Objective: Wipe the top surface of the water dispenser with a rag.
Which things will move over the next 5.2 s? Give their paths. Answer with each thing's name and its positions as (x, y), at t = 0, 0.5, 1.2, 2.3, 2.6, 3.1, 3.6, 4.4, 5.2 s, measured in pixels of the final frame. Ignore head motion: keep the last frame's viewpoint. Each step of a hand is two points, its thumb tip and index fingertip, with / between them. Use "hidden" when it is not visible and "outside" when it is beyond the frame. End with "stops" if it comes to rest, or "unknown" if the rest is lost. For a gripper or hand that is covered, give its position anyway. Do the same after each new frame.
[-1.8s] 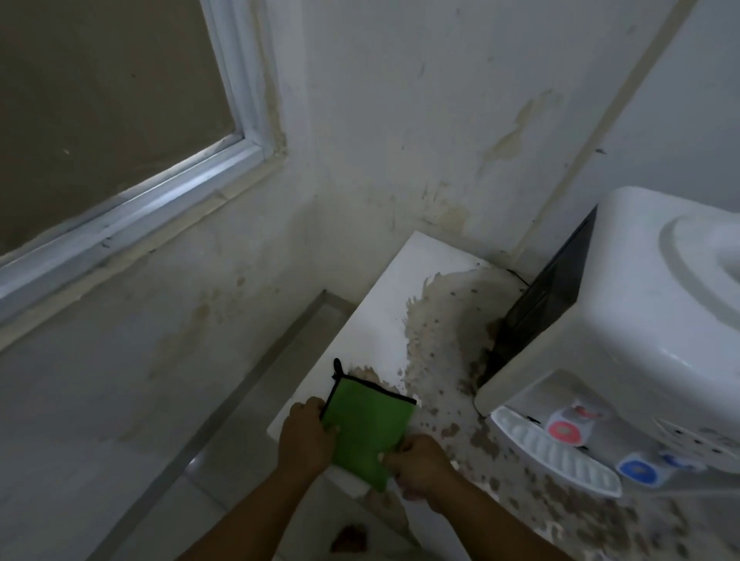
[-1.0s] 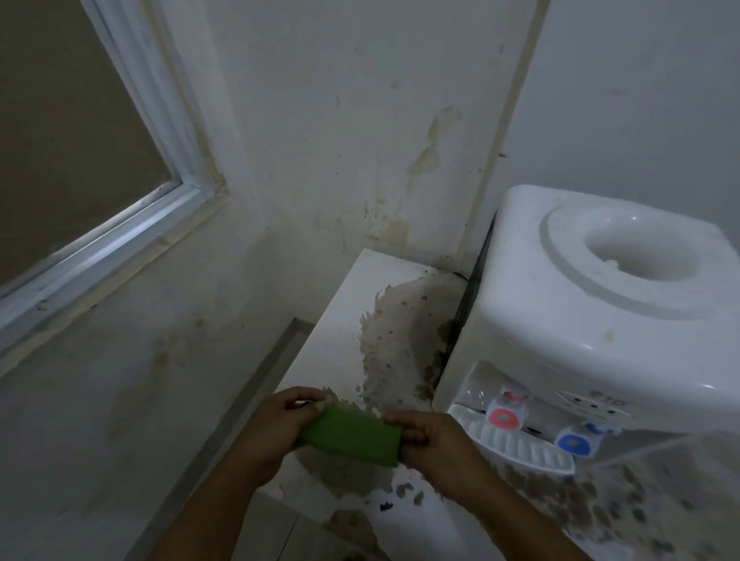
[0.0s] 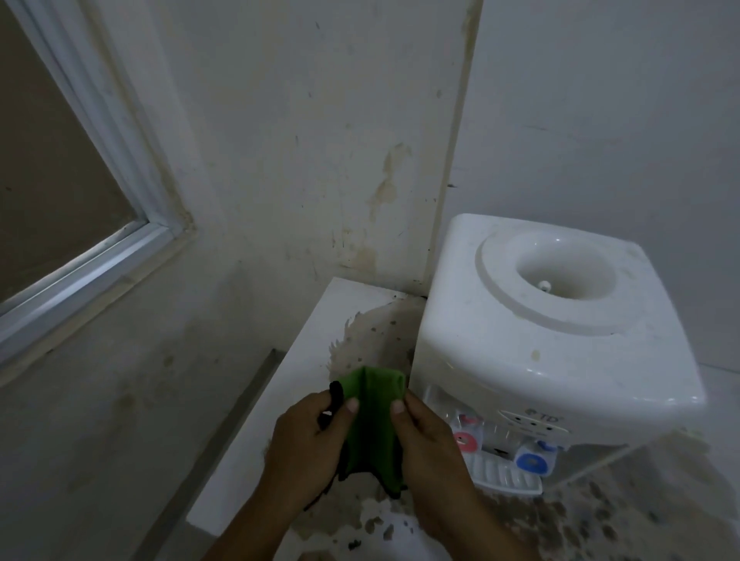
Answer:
green rag with black trim: (372, 426) (401, 438) (434, 311) (482, 303) (501, 351) (505, 353) (484, 323) (477, 282) (466, 272)
left hand: (354, 392)/(356, 385) (387, 374)/(387, 361) (449, 315)/(441, 281) (485, 322)/(478, 290) (521, 381)/(526, 345) (521, 386)/(524, 343) (515, 353)/(512, 319) (491, 300)/(487, 263) (476, 283)/(483, 253)
right hand: (392, 399)/(376, 380) (411, 408)/(404, 371) (628, 377)/(626, 359) (611, 391)/(609, 362) (611, 398)/(608, 365) (612, 403)/(608, 366) (614, 402)/(607, 368) (616, 380)/(596, 364) (608, 376)/(586, 372)

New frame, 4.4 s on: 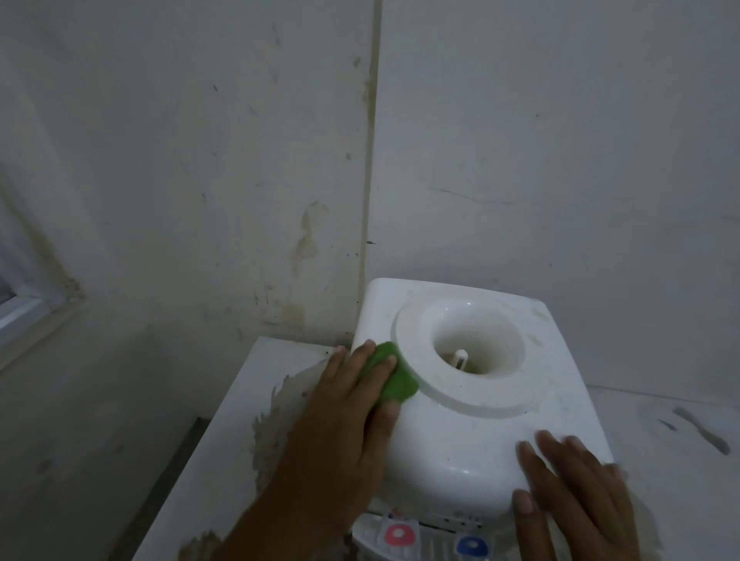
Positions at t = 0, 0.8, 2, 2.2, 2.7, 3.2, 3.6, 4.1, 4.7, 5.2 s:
green rag with black trim: (386, 374) (375, 360) (407, 285) (386, 334) (388, 303) (421, 439) (393, 407) (362, 372) (390, 375) (390, 406)
left hand: (400, 398)/(396, 347) (385, 375)/(392, 335) (410, 282)/(413, 264) (393, 353)/(394, 307) (398, 306)/(390, 279) (450, 481)/(450, 423) (422, 434)/(415, 381) (371, 382)/(365, 353) (402, 408)/(399, 369) (435, 442)/(429, 404)
right hand: (531, 481)/(513, 449) (523, 474)/(507, 453) (523, 477)/(507, 455) (525, 481)/(508, 457) (521, 486)/(518, 443) (526, 498)/(521, 447) (526, 500)/(523, 450) (523, 498)/(519, 450) (530, 497)/(522, 450) (530, 497)/(524, 451)

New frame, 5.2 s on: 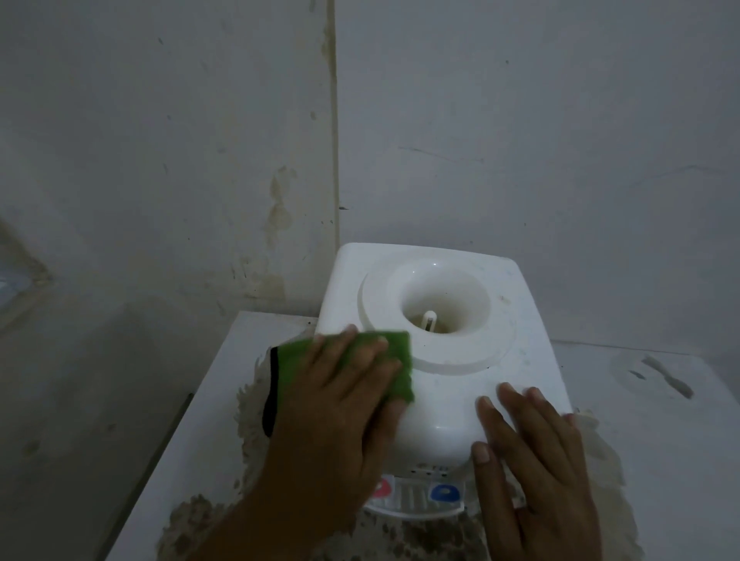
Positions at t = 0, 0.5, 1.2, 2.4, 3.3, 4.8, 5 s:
green rag with black trim: (353, 365) (377, 260) (350, 382) (320, 398) (346, 294) (366, 398) (352, 372)
left hand: (396, 396)/(392, 362) (374, 255)/(381, 246) (374, 421)/(374, 361) (330, 432)/(316, 374) (352, 301)/(353, 265) (391, 428)/(388, 378) (367, 397)/(362, 353)

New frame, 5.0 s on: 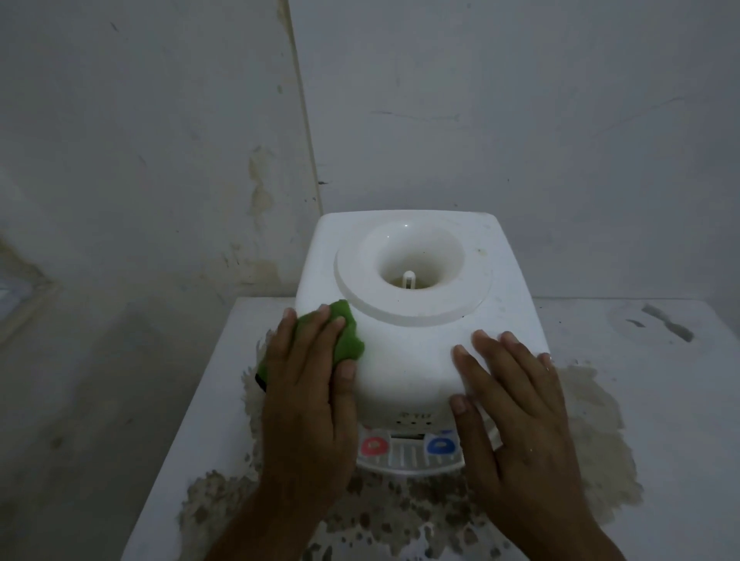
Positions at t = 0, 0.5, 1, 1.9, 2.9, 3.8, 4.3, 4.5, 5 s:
green rag with black trim: (327, 335) (331, 302) (345, 299) (340, 239) (379, 231) (351, 302) (325, 355) (334, 372) (352, 393)
left hand: (342, 357)/(338, 317) (333, 319)/(328, 284) (359, 312)/(351, 283) (360, 219)/(357, 207) (393, 225)/(401, 203) (358, 329)/(353, 279) (343, 385)/(339, 334) (368, 397)/(355, 347) (380, 430)/(378, 370)
right hand: (463, 397)/(462, 344) (464, 398)/(462, 346) (461, 399)/(458, 350) (459, 391)/(458, 345) (461, 393)/(459, 350) (459, 401)/(459, 350) (461, 400)/(460, 347) (464, 406)/(480, 338) (482, 420)/(494, 353)

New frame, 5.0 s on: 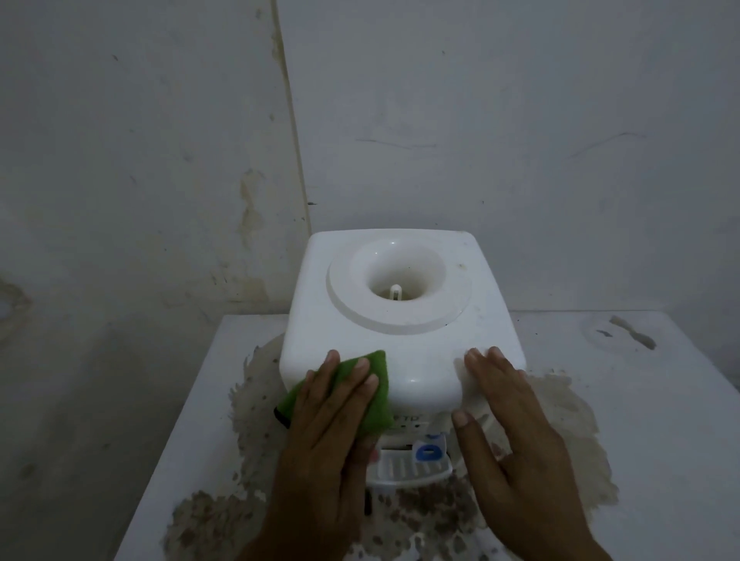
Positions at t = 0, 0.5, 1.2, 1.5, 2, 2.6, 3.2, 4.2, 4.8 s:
green rag with black trim: (347, 393) (473, 428) (452, 361) (454, 346) (497, 328) (487, 329) (400, 379) (493, 305) (488, 328)
left hand: (372, 426)/(370, 371) (361, 401)/(410, 356) (313, 321)/(324, 303) (315, 323)/(325, 305) (315, 323)/(325, 305) (317, 323)/(328, 302) (285, 326)/(315, 311) (373, 305)/(327, 271) (375, 303)/(328, 264)
right hand: (464, 413)/(474, 353) (447, 450)/(481, 369) (451, 392)/(452, 347) (445, 370)/(441, 338) (495, 326)/(488, 305) (484, 343)/(482, 316) (356, 418)/(354, 372) (483, 293)/(478, 274) (479, 337)/(471, 303)

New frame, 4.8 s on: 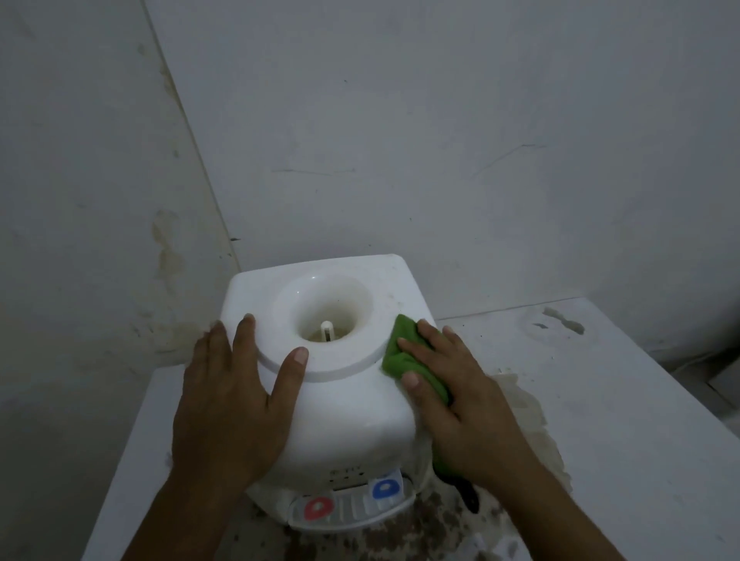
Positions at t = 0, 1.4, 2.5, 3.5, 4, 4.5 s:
green rag with black trim: (414, 359) (326, 254) (326, 266) (341, 317) (320, 335) (305, 337)
left hand: (294, 351)/(244, 311) (291, 349)/(244, 306) (265, 342)/(234, 307) (216, 357)/(217, 324) stops
right hand: (405, 371)/(397, 333) (321, 244)/(313, 248) (323, 267)/(316, 255) (346, 323)/(338, 303) (267, 345)/(270, 334) (260, 366)/(258, 335)

